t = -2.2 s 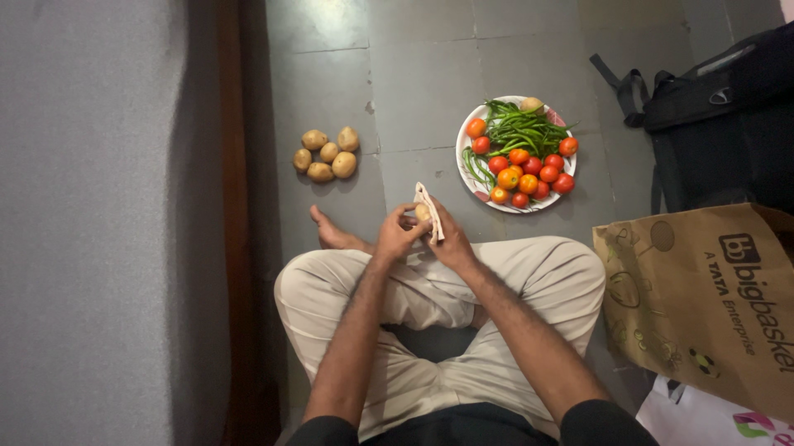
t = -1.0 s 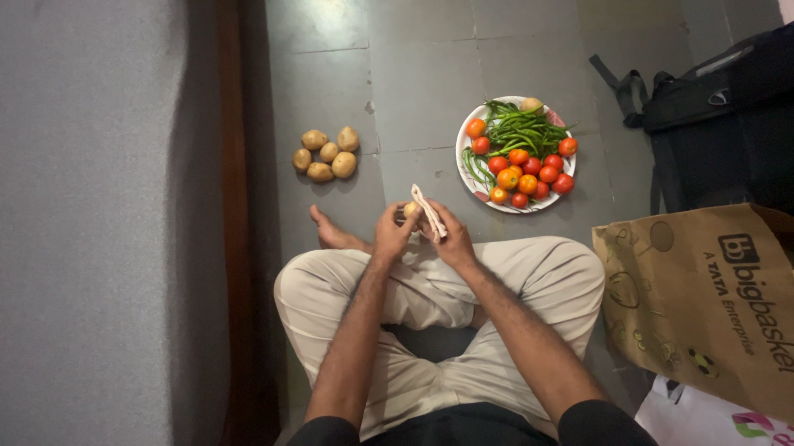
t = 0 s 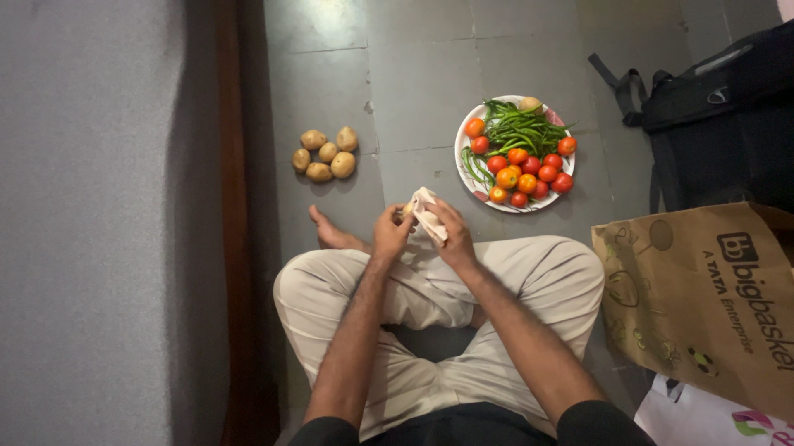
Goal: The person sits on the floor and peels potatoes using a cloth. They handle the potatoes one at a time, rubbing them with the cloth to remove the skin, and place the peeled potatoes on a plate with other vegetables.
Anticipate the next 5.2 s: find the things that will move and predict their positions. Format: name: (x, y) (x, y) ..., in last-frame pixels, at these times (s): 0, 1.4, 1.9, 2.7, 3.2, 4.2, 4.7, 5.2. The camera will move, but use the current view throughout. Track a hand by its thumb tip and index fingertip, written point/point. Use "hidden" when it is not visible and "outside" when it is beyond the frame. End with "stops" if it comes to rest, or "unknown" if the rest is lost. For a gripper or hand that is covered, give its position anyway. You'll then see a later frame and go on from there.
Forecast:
pale pink cloth: (428, 214) (445, 213) (429, 212) (436, 211) (435, 212) (438, 210) (423, 217) (426, 212)
left hand: (412, 213)/(409, 208) (423, 213)/(420, 200) (418, 213)/(410, 200) (420, 214)/(414, 196) (417, 211)/(408, 198) (418, 208)/(415, 197) (405, 204)/(401, 193) (420, 214)/(422, 207)
right hand: (430, 224)/(429, 202) (439, 210)/(439, 207) (421, 228)/(427, 200) (426, 223)/(431, 199) (427, 220)/(428, 204) (425, 221)/(433, 196) (426, 230)/(424, 210) (420, 233)/(429, 194)

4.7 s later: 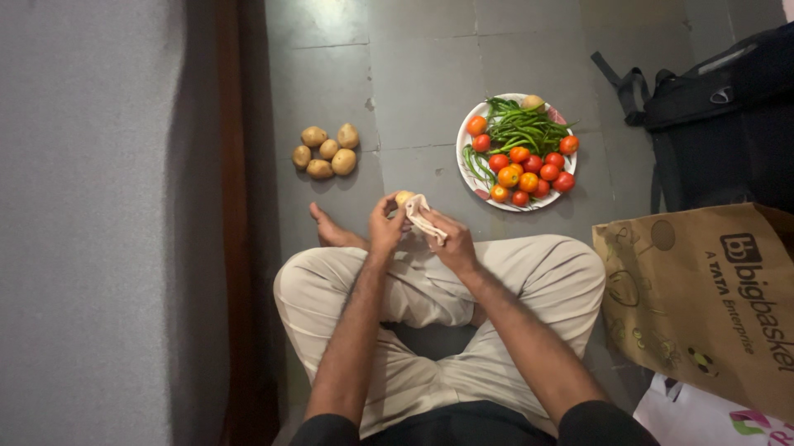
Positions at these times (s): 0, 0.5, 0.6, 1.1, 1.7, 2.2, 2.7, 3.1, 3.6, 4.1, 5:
small yellow-brown potato: (403, 199) (400, 199) (399, 199) (396, 198) (419, 203) stops
left hand: (405, 204)/(401, 193) (420, 214)/(422, 207) (419, 214)/(420, 206) (396, 201)/(390, 191) (424, 213)/(413, 190) (424, 217)/(421, 200) (424, 216)/(414, 200) (423, 217)/(411, 196) (423, 219)/(415, 194) stops
right hand: (426, 230)/(424, 210) (420, 233)/(430, 194) (420, 234)/(429, 194) (422, 236)/(414, 209) (423, 226)/(434, 191) (425, 232)/(434, 194) (429, 229)/(430, 196) (430, 225)/(430, 202) (426, 227)/(431, 208) (426, 229)/(431, 201) (424, 228)/(433, 200)

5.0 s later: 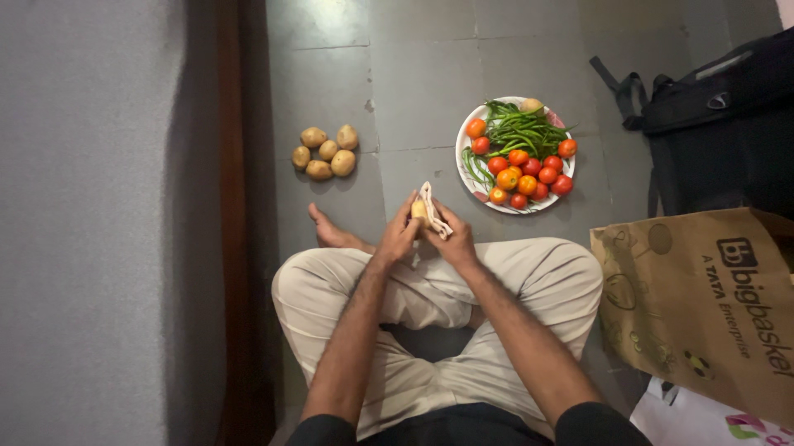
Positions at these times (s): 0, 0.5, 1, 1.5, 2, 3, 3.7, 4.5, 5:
small yellow-brown potato: (418, 208) (419, 215) (418, 208) (413, 207) (411, 205) (417, 212) (413, 206) (401, 199) (413, 200)
pale pink cloth: (434, 212) (431, 214) (432, 215) (432, 219) (430, 218) (429, 214) (430, 214) (422, 226) (429, 216)
left hand: (417, 218)/(415, 190) (418, 223)/(415, 198) (420, 217)/(416, 199) (416, 216)/(410, 199) (416, 216)/(406, 195) (418, 218)/(418, 203) (416, 214)/(410, 198) (405, 207)/(395, 190) (415, 210)/(409, 191)
right hand: (423, 228)/(432, 200) (419, 233)/(430, 200) (421, 232)/(433, 198) (426, 229)/(431, 206) (429, 228)/(431, 207) (424, 232)/(429, 199) (429, 223)/(431, 204) (424, 235)/(420, 215) (422, 227)/(428, 196)

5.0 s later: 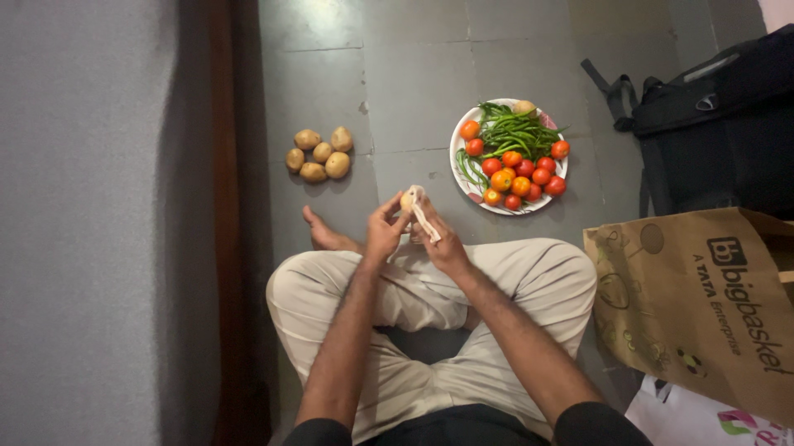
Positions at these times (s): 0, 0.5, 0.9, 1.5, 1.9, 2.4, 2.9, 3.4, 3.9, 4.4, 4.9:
small yellow-brown potato: (407, 201) (427, 221) (397, 197) (418, 208) (417, 204) (403, 203) stops
pale pink cloth: (423, 217) (437, 206) (418, 218) (429, 210) (435, 212) (424, 224) (429, 211) (433, 214) (429, 212) (434, 218) (424, 218)
left hand: (409, 210)/(403, 192) (429, 231)/(427, 211) (400, 208)/(390, 189) (416, 216)/(414, 198) (417, 214)/(414, 196) (406, 207)/(399, 194) (412, 212)/(408, 198) stops
right hand: (416, 227)/(422, 197) (433, 213)/(434, 190) (415, 229)/(412, 204) (421, 225)/(428, 194) (425, 215)/(429, 201) (422, 225)/(423, 214) (418, 224)/(425, 201) (426, 219)/(427, 204) (419, 226)/(425, 201) stops

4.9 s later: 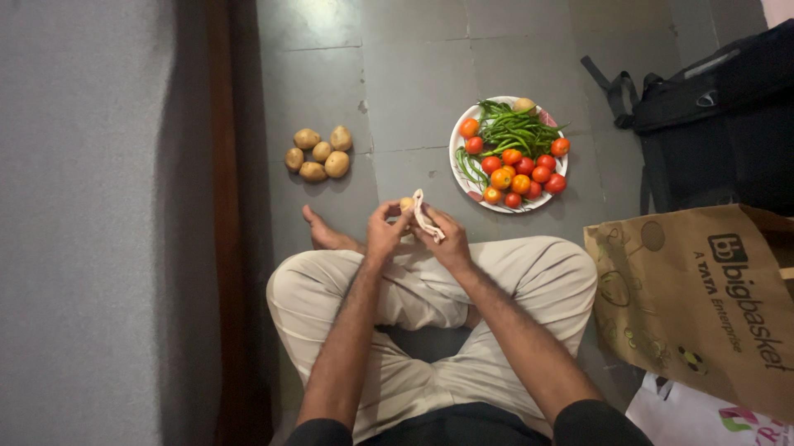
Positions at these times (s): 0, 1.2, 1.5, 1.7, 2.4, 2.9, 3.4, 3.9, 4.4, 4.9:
small yellow-brown potato: (407, 204) (408, 208) (405, 203) (409, 204) (419, 210) (417, 208) (399, 200) (389, 196) (431, 218) (418, 213)
pale pink cloth: (424, 218) (432, 218) (431, 218) (431, 217) (433, 212) (433, 215) (422, 223) (411, 223) (438, 198) (426, 207)
left hand: (411, 209)/(406, 202) (421, 217)/(405, 199) (416, 211)/(397, 199) (416, 210)/(405, 198) (417, 219)/(414, 205) (419, 217)/(413, 202) (408, 208)/(393, 194) (396, 204)/(382, 194) (428, 229)/(431, 209) (420, 225)/(412, 205)
right hand: (417, 230)/(424, 205) (417, 226)/(421, 217) (419, 225)/(422, 216) (417, 229)/(420, 211) (420, 230)/(423, 213) (421, 228)/(422, 217) (415, 229)/(418, 222) (406, 240)/(408, 208) (440, 207)/(431, 203) (430, 218)/(427, 193)

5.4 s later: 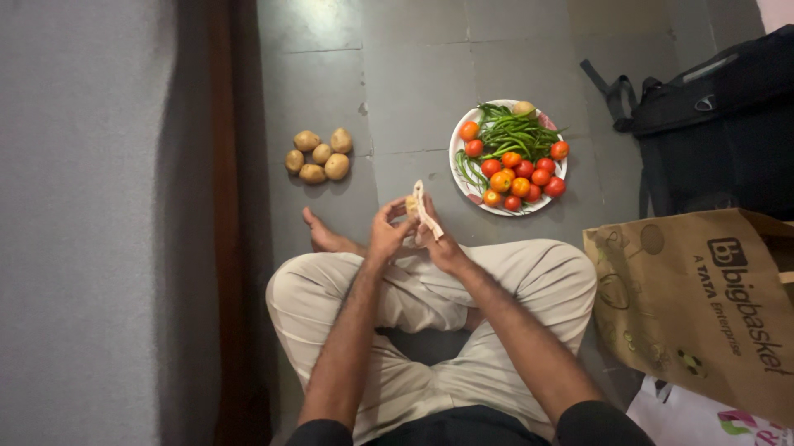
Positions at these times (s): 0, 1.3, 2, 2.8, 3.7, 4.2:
small yellow-brown potato: (412, 204) (399, 200) (428, 218) (436, 225) (397, 201) (415, 210)
pale pink cloth: (426, 214) (421, 224) (437, 208) (441, 203) (422, 229) (430, 215)
left hand: (416, 216)/(407, 199) (406, 210)/(391, 194) (425, 230)/(423, 213) (431, 239)/(431, 225) (402, 208)/(392, 197) (415, 218)/(410, 211)
right hand: (422, 226)/(428, 195) (422, 226)/(415, 217) (440, 218)/(419, 219) (449, 208)/(425, 220) (430, 225)/(420, 226) (417, 235)/(417, 221)

